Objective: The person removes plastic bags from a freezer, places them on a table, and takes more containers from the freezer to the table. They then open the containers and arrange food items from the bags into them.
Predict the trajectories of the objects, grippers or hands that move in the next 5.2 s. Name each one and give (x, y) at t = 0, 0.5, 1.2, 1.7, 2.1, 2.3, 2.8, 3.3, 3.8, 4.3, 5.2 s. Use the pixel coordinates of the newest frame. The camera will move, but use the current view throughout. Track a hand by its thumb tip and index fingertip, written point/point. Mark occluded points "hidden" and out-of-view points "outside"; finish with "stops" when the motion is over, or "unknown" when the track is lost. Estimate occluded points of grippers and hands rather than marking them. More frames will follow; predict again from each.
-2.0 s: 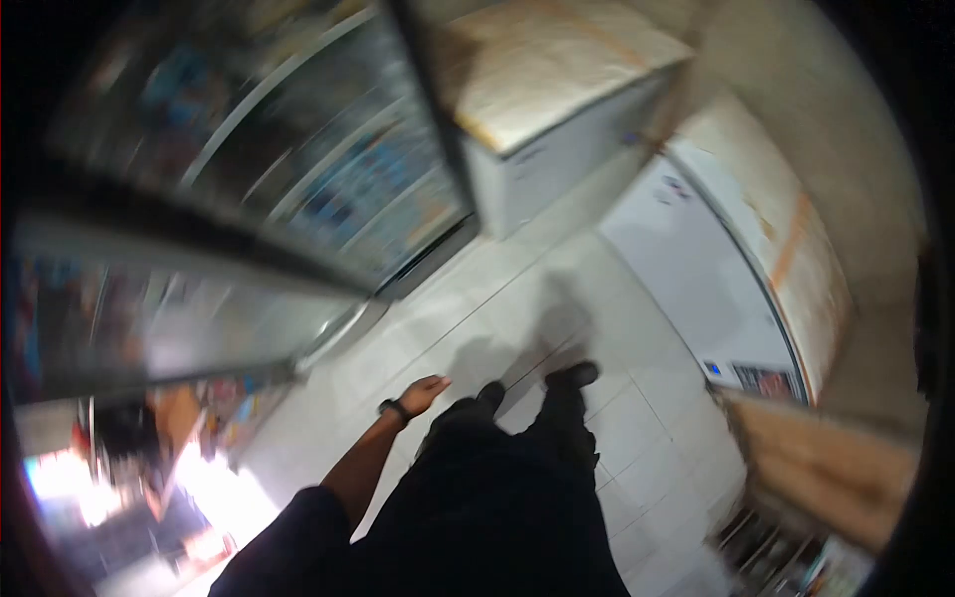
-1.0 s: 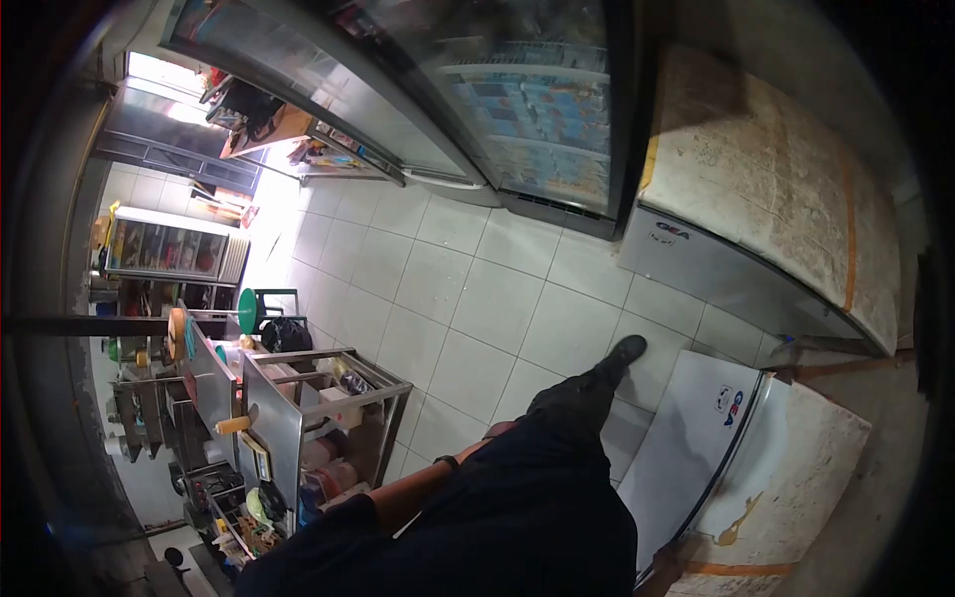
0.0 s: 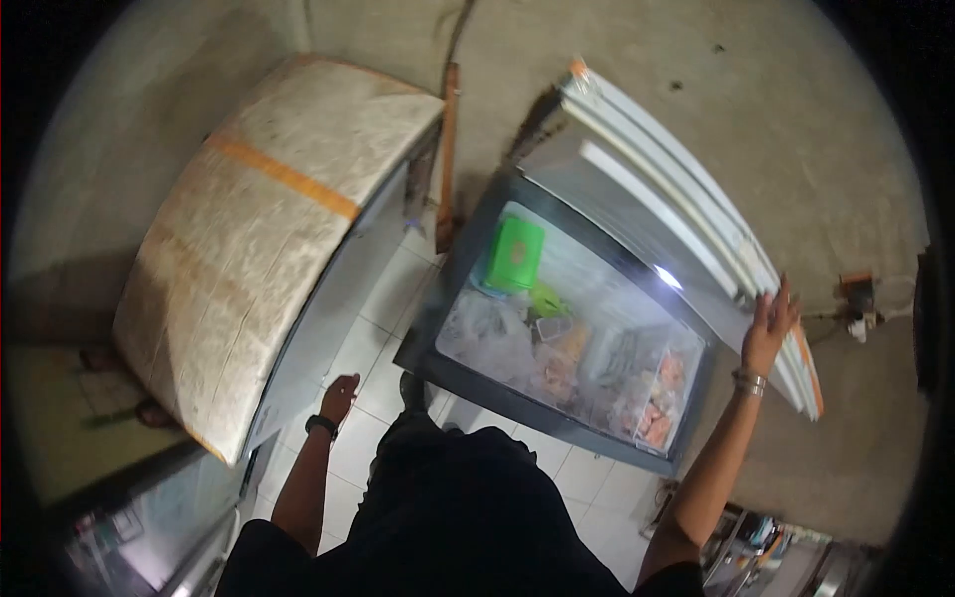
white chest freezer lid: (689, 224) (686, 194) (676, 233) (645, 222) stops
large clear plastic bag of frozen food: (500, 340) (500, 340) (500, 340) (500, 340) (500, 340) (500, 340) (510, 341) (585, 350) (562, 571) outside outside
smaller knotted plastic bag of pale frozen food: (469, 325) (469, 325) (469, 325) (469, 325) (469, 325) (469, 325) (471, 318) (547, 352) (533, 556) outside outside
left hand: (356, 376)/(356, 379) (440, 297)/(418, 290) (430, 283)/(412, 298) (429, 282)/(410, 297) (426, 285)/(410, 300) (429, 283)/(413, 296) (427, 283)/(411, 298) (429, 282)/(415, 299) (446, 299)/(424, 298) (496, 585)/(512, 576) (506, 469)/(514, 466)
right hand: (762, 294)/(782, 276) (785, 202)/(797, 192) (743, 240)/(768, 239) (469, 339)/(484, 306) (456, 345)/(473, 315) (460, 342)/(479, 318) (483, 328)/(481, 317) (589, 384)/(590, 371) (559, 593)/(566, 583) outside outside

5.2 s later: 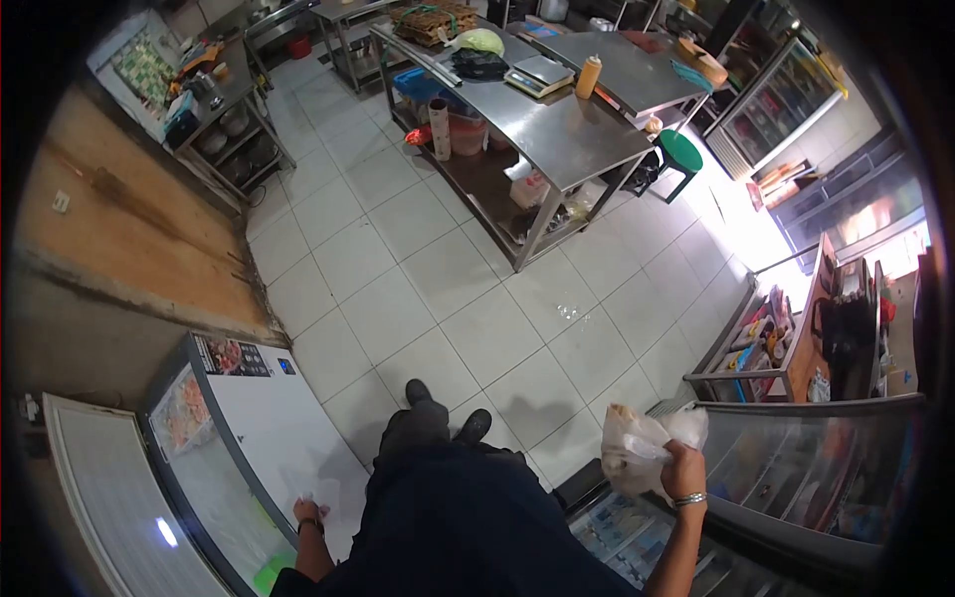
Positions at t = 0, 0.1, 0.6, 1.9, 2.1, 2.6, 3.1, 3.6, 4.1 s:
large clear plastic bag of frozen food: (668, 440) (650, 470) (614, 322) (560, 120) (564, 130) stops
smaller knotted plastic bag of pale frozen food: (630, 448) (620, 464) (579, 312) (526, 109) stops
small empty clear plastic bag: (310, 493) (322, 493) (339, 376) (461, 170) (554, 141) (681, 265) (714, 243) (671, 152) (638, 166)
left hand: (310, 494)/(305, 484) (314, 492)/(310, 483) (338, 377)/(334, 366) (464, 186)/(459, 175) (532, 166)/(534, 158) (589, 145)/(589, 154) (667, 91)/(665, 95) (669, 101)/(660, 89) (666, 100)/(652, 88)
right hand: (669, 456)/(665, 447) (673, 457)/(672, 444) (645, 297)/(648, 286) (572, 93)/(587, 70) (585, 132)/(576, 111) (699, 271)/(701, 271) (709, 236)/(709, 239) (668, 159)/(667, 153) (634, 170)/(633, 173)

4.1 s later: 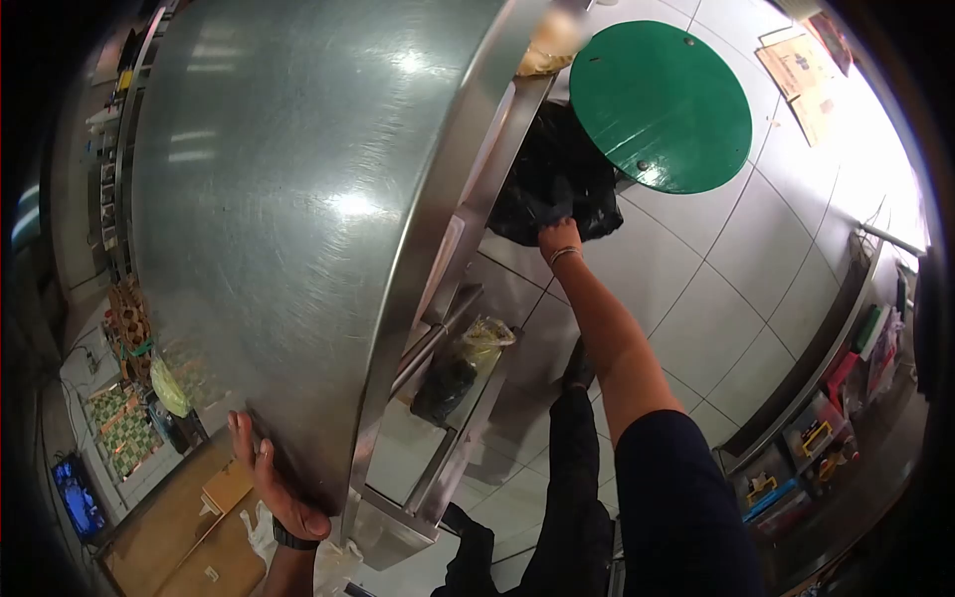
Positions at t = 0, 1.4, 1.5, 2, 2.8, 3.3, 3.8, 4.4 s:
large clear plastic bag of frozen food: (337, 567) (337, 567) (337, 567) (325, 562) (340, 566) (314, 593) outside (338, 550)
left hand: (323, 528)/(258, 432) outside outside (338, 579)/(327, 567) (324, 593)/(307, 588) outside/(293, 589) outside (338, 572)/(295, 564)
right hand: (545, 239)/(549, 236) (414, 578)/(407, 564) outside/(361, 590) (320, 592)/(295, 586) (323, 567)/(315, 555) outside outside (332, 563)/(330, 551)

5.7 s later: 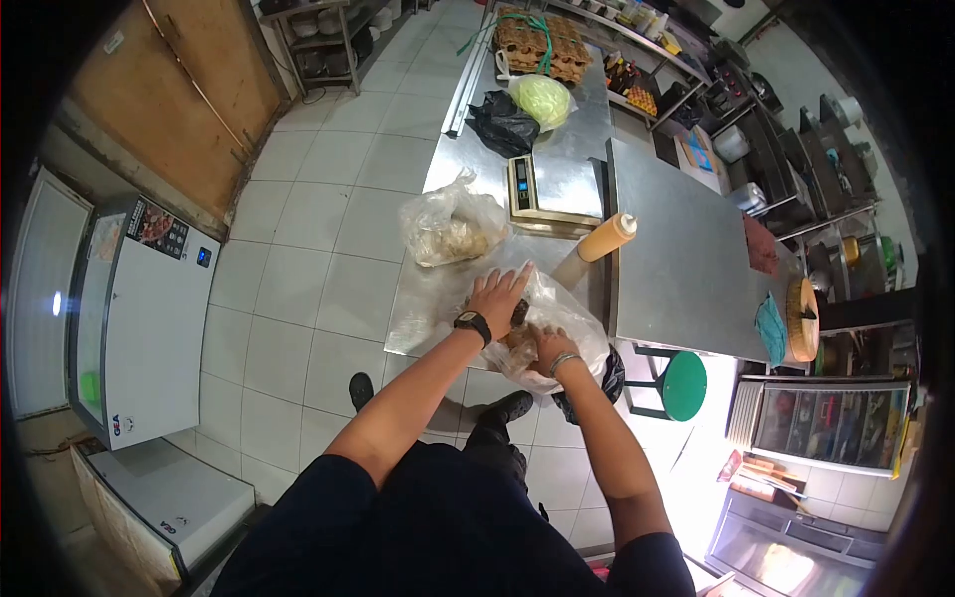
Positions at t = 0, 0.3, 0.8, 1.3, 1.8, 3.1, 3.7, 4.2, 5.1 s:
left hand: (504, 304)/(527, 261) (487, 338)/(513, 290) (496, 354)/(520, 307) (476, 344)/(486, 288) (497, 351)/(505, 301) (507, 357)/(519, 305) (531, 345)/(513, 288) (487, 342)/(516, 321) (534, 387)/(527, 383)
right hand: (534, 360)/(532, 319) (540, 365)/(533, 319) (549, 344)/(539, 322) (563, 325)/(552, 312) (571, 361)/(558, 317) (581, 362)/(596, 348) (554, 364)/(543, 349) (576, 358)/(590, 337) (546, 363)/(547, 357)

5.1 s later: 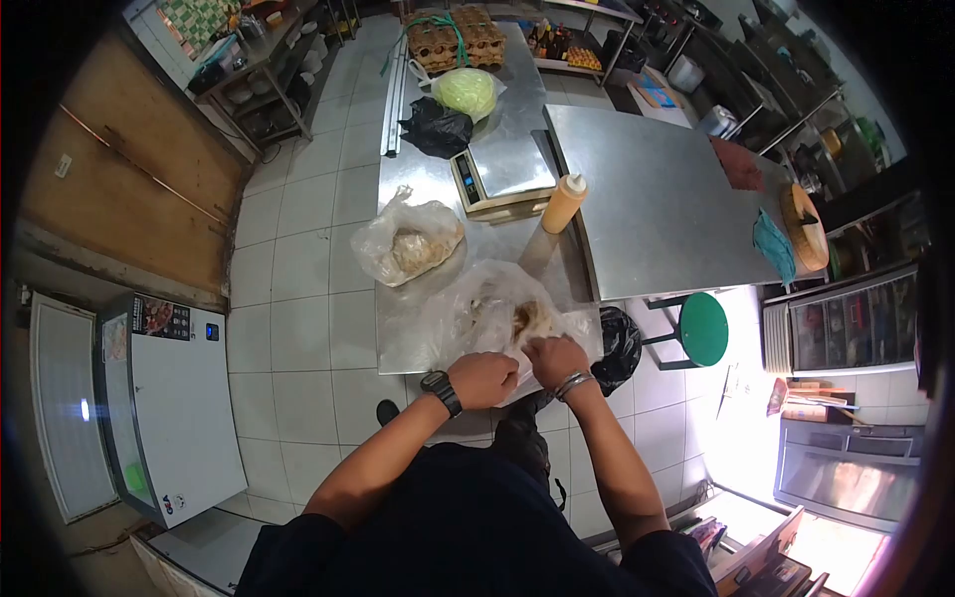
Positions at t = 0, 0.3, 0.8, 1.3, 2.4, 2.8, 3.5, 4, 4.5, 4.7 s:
large clear plastic bag of frozen food: (507, 325) (515, 329) (516, 328) (517, 329) (519, 325) (518, 319) (486, 317) (507, 317) (536, 306) (526, 313)
left hand: (514, 374)/(508, 373) (489, 356)/(494, 341) (498, 314)/(498, 300) (480, 330)/(488, 300) (518, 357)/(517, 312) (457, 348)/(478, 325) (406, 325)/(414, 265) (418, 339)/(426, 279) (333, 397)/(334, 374) (261, 427)/(258, 408)
right hand: (524, 347)/(525, 341) (524, 348)/(540, 344) (563, 329)/(553, 310) (574, 336)/(557, 307) (517, 341)/(514, 292) (530, 315)/(526, 292) (495, 337)/(490, 310) (501, 338)/(496, 305) (475, 346)/(474, 287) (458, 336)/(462, 281)

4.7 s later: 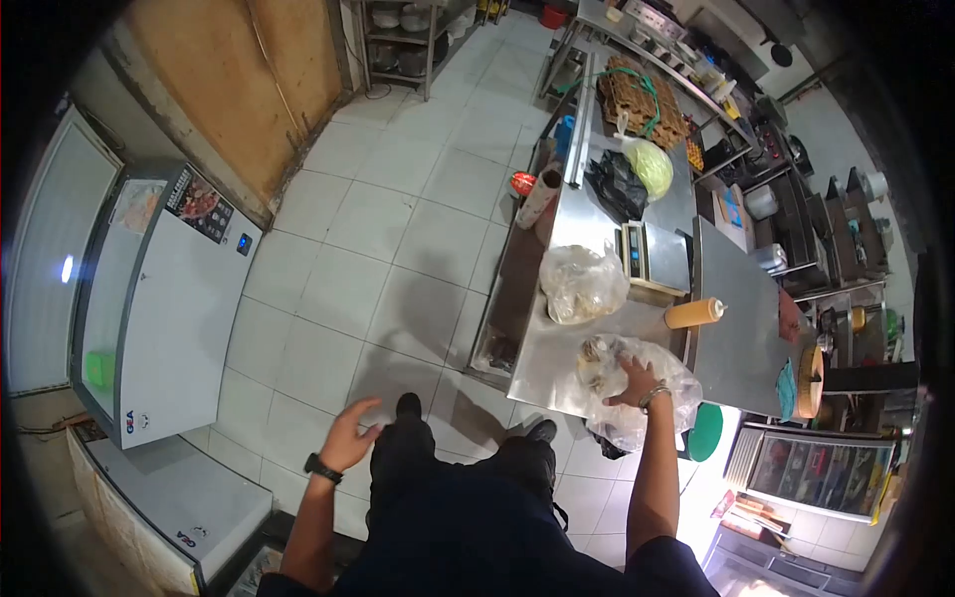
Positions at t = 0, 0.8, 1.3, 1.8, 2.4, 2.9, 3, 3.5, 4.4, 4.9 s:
smaller knotted plastic bag of pale frozen food: (582, 284) (577, 293) (605, 286) (607, 282) (628, 275) (621, 273) (609, 281) (606, 293) (613, 278) (597, 289)
left hand: (383, 425)/(382, 400) (567, 313)/(583, 294) (641, 236)/(650, 237) (628, 242)/(637, 244) (645, 230)/(651, 233) (653, 210)/(666, 221) (641, 216)/(653, 228) (632, 244)/(631, 252) (618, 206)/(670, 217) (630, 195)/(665, 217)
right hand: (608, 393)/(621, 348) (573, 305)/(590, 295) (659, 298)/(663, 296) (661, 297)/(659, 309) (711, 329)/(714, 344) (617, 262)/(621, 259) (596, 280)/(605, 279) (601, 288)/(611, 290) (614, 298)/(655, 314) (596, 273)/(591, 277)

